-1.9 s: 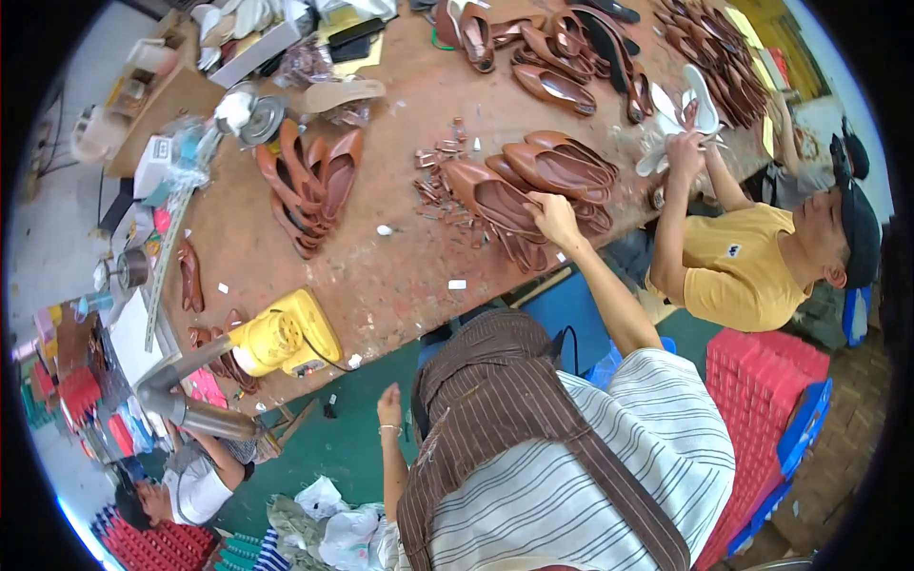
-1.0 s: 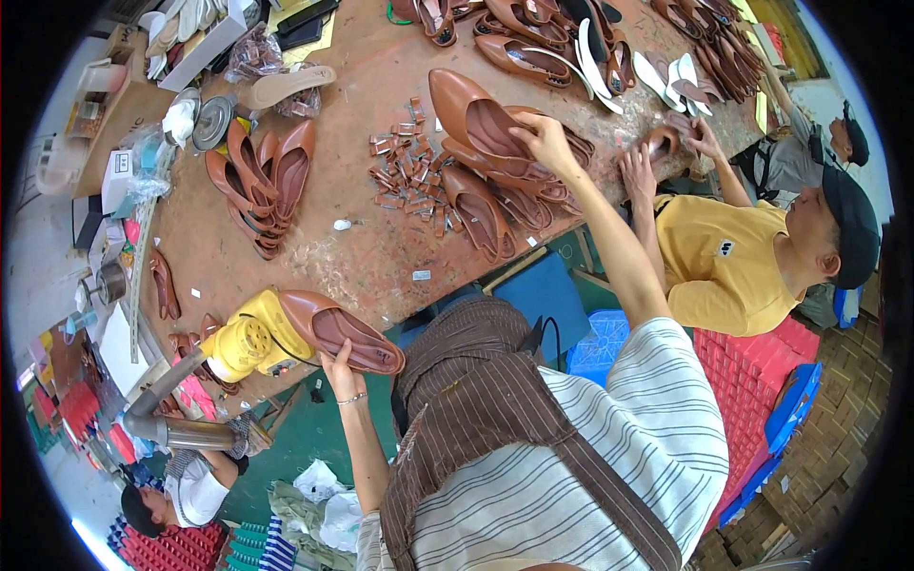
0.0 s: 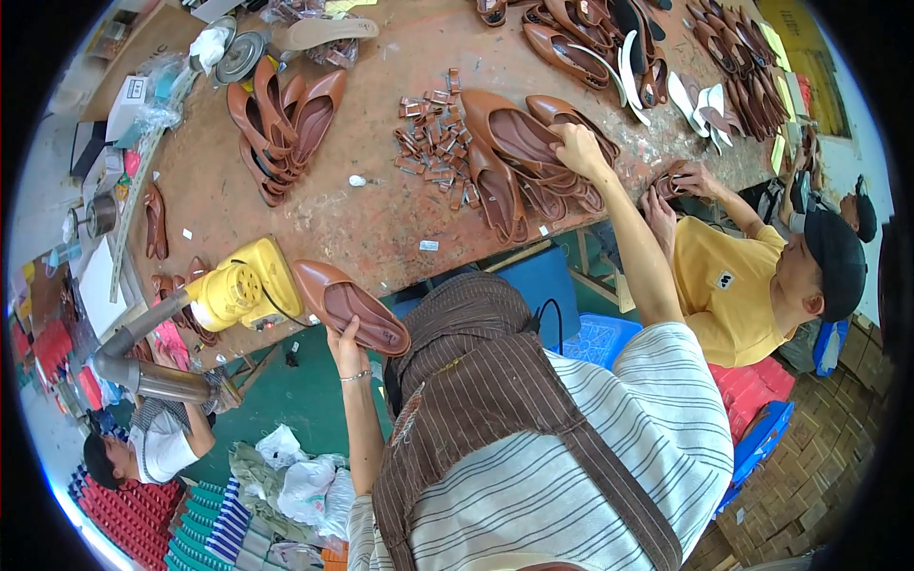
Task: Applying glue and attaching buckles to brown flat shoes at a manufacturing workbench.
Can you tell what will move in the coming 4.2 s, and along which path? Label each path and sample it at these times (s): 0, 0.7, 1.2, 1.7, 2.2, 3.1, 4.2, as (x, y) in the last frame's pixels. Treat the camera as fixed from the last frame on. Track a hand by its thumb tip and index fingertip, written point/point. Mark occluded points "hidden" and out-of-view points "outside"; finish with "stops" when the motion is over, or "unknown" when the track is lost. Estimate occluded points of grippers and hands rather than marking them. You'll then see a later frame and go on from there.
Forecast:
brown flat shoe: (350, 307) (353, 305) (360, 294) (367, 290) (347, 298) (312, 312) (323, 309)
brown flat shoe: (511, 133) (544, 155) (544, 155) (544, 155) (544, 155) (533, 152) (547, 135)
brown flat shoe: (497, 193) (496, 188) (495, 194) (521, 165) (334, 292) (296, 353) (319, 346)
left hand: (355, 316)/(335, 299) (357, 313)/(339, 298) (350, 304)/(351, 285) (321, 306)/(348, 272) (323, 310)/(334, 274) (313, 354)/(330, 320) (320, 354)/(344, 323)
right hand: (555, 146)/(550, 127) (532, 217)/(532, 198) (532, 222)/(531, 205) (534, 227)/(525, 213) (439, 318)/(431, 308) (558, 169)/(573, 160) (561, 198)/(554, 172)

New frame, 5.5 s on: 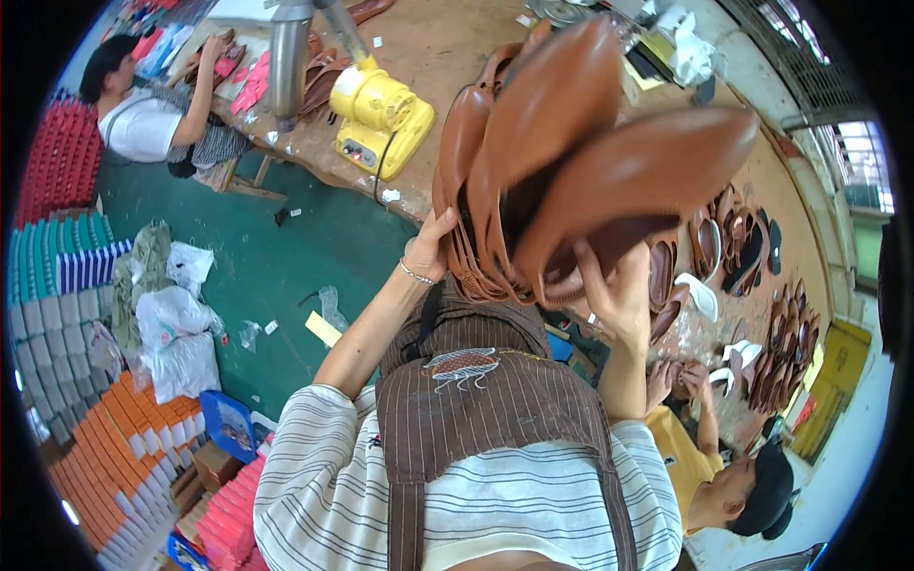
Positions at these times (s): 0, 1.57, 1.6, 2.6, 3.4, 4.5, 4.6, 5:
brown flat shoe: (463, 157) (308, 251) (309, 252) (296, 213) (263, 228) hidden hidden hidden
brown flat shoe: (536, 121) (366, 278) (368, 279) (351, 236) (303, 257) (368, 246) (367, 238) (355, 239)
brown flat shoe: (628, 193) (368, 255) (369, 257) (363, 220) (330, 243) (305, 236) (302, 226) (286, 225)
left hand: (448, 207)/(463, 186) (271, 222)/(301, 201) (273, 223)/(302, 200) (261, 187)/(276, 170) (249, 222)/(264, 214) (306, 188)/(328, 189) (304, 184)/(325, 185) (296, 193)/(317, 196)
right hand: (580, 247)/(582, 236) (349, 248)/(353, 249) (351, 251)/(354, 251) (325, 193)/(323, 194) (295, 218)/(300, 209) (419, 245)/(419, 240) (418, 250)/(417, 246) (409, 243)/(411, 239)

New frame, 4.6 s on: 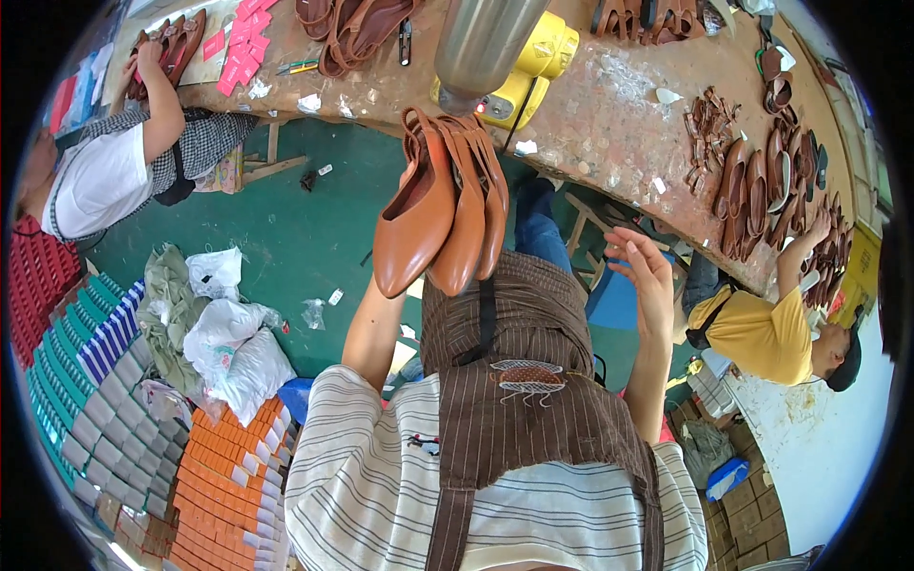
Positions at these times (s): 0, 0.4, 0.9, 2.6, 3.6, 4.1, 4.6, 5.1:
brown flat shoe: hidden hidden (467, 195) hidden (723, 41) (733, 50) stops
brown flat shoe: (490, 200) (479, 208) (432, 212) hidden (723, 17) stops
brown flat shoe: (414, 211) (394, 219) (359, 245) (625, 259) outside outside stops
left hand: (418, 163)/(447, 157) (418, 180)/(447, 176) (432, 188)/(462, 187) (555, 201)/(577, 200) (657, 87)/(654, 57) (614, 126)/(605, 107) (539, 186)/(525, 178) (544, 180)/(537, 179)
right hand: (631, 243)/(617, 232) (619, 235)/(606, 223) (613, 241)/(605, 227) (639, 294)/(627, 236) (693, 42)/(718, 35) (760, 191)/(761, 186) (763, 74)/(770, 74) (786, 88)/(786, 88)

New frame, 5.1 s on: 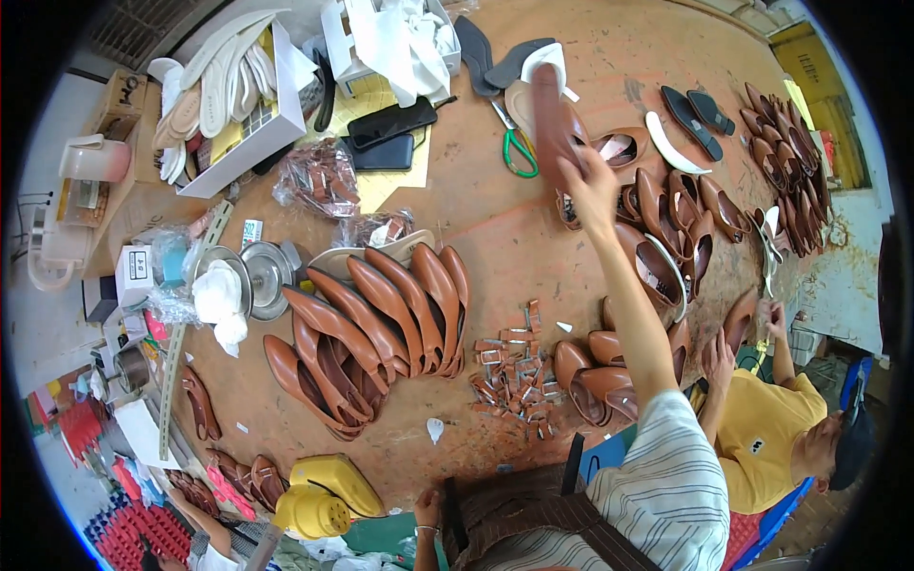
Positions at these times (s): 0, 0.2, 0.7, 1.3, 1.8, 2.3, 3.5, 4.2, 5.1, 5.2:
brown insole: (554, 128) (672, 230) (681, 239) stops
bunch of white and tan insoles: (540, 79) (540, 79) (542, 83) (545, 84) (572, 65) (330, 215) (360, 205) (355, 183) (320, 25) (258, 22)
left hand: (437, 492)/(436, 487) (433, 492)/(432, 488) (435, 489)/(439, 488) (435, 482)/(438, 483) (439, 476)/(443, 479) (443, 471)/(448, 474) stops
right hand: (566, 161)/(568, 153) (667, 239)/(677, 224) (511, 116)/(561, 99) (529, 115)/(541, 110) (545, 93)/(553, 81) (393, 230)/(371, 200) (418, 247)/(397, 218) (402, 227)/(385, 209) (313, 104)/(307, 70) (242, 84)/(241, 48)

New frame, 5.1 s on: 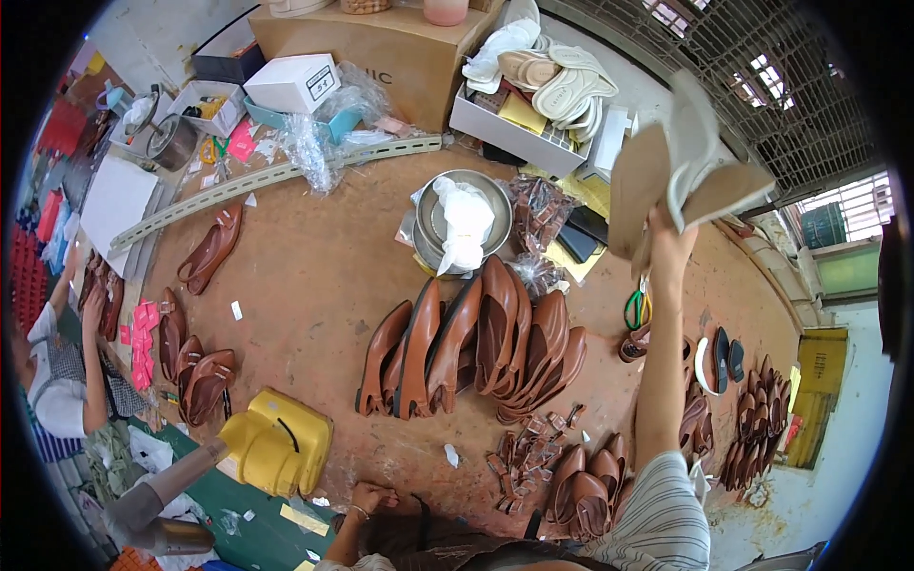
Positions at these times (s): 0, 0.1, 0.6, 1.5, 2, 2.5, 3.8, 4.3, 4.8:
bunch of white and tan insoles: (681, 171) (664, 124) (556, 29) hidden hidden hidden hidden hidden hidden
left hand: (390, 492)/(393, 494) (388, 494)/(391, 497) (387, 497)/(388, 498) (382, 460)/(379, 467) (416, 496)/(429, 481) (419, 499)/(432, 484) (409, 515)/(419, 496) (417, 519)/(426, 501) (419, 514)/(429, 495)
right hand: (650, 206)/(662, 186) (642, 148)/(651, 125) (587, 62)/(592, 66) (438, 570)/(438, 565) (450, 558)/(425, 534) (464, 547)/(461, 530) (415, 541)/(431, 532) (432, 542)/(442, 535) (475, 556)/(481, 557)

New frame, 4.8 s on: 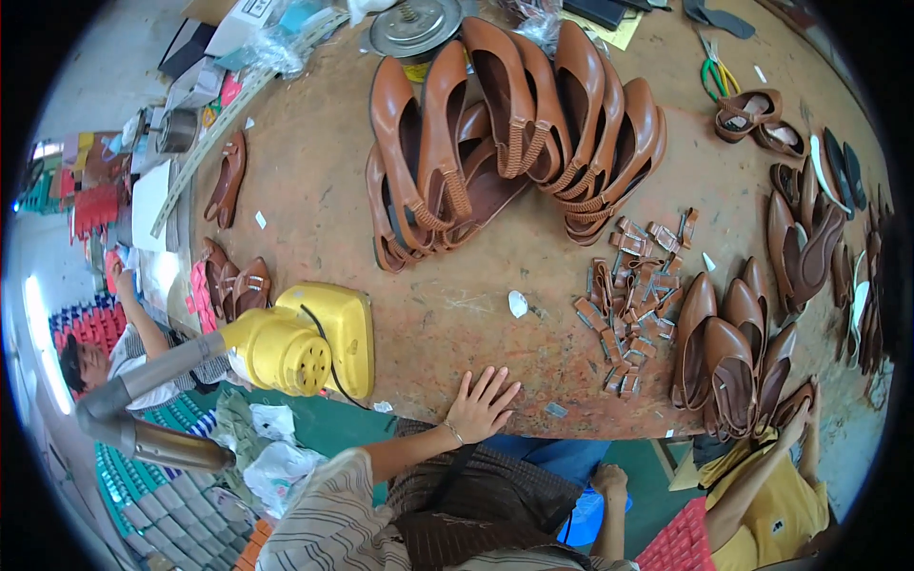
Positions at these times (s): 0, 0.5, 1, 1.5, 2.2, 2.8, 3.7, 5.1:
brown flat shoe: (398, 140) (398, 140) (398, 140) (398, 140) (374, 133) (408, 309) (415, 366) (415, 366)
brown flat shoe: hidden hidden hidden hidden (337, 146) (426, 378) (498, 431) (499, 410)
small white glue bottle: (517, 303) (517, 303) (517, 303) (517, 303) (514, 314) (558, 395) (565, 447) (517, 411)
left hand: (508, 413)/(516, 385) (511, 404)/(523, 380) (514, 377)/(526, 357) (503, 376)/(500, 350) (351, 176)/(315, 146) (400, 335)/(388, 329) (485, 437)/(479, 418) (501, 416)/(503, 395)
right hand: (592, 467)/(599, 468) (553, 416)/(550, 411) (578, 443)/(606, 437) (610, 329)/(635, 308) (513, 316)/(527, 294) (558, 379)/(562, 368) (564, 432)/(571, 418) (532, 409)/(533, 396)

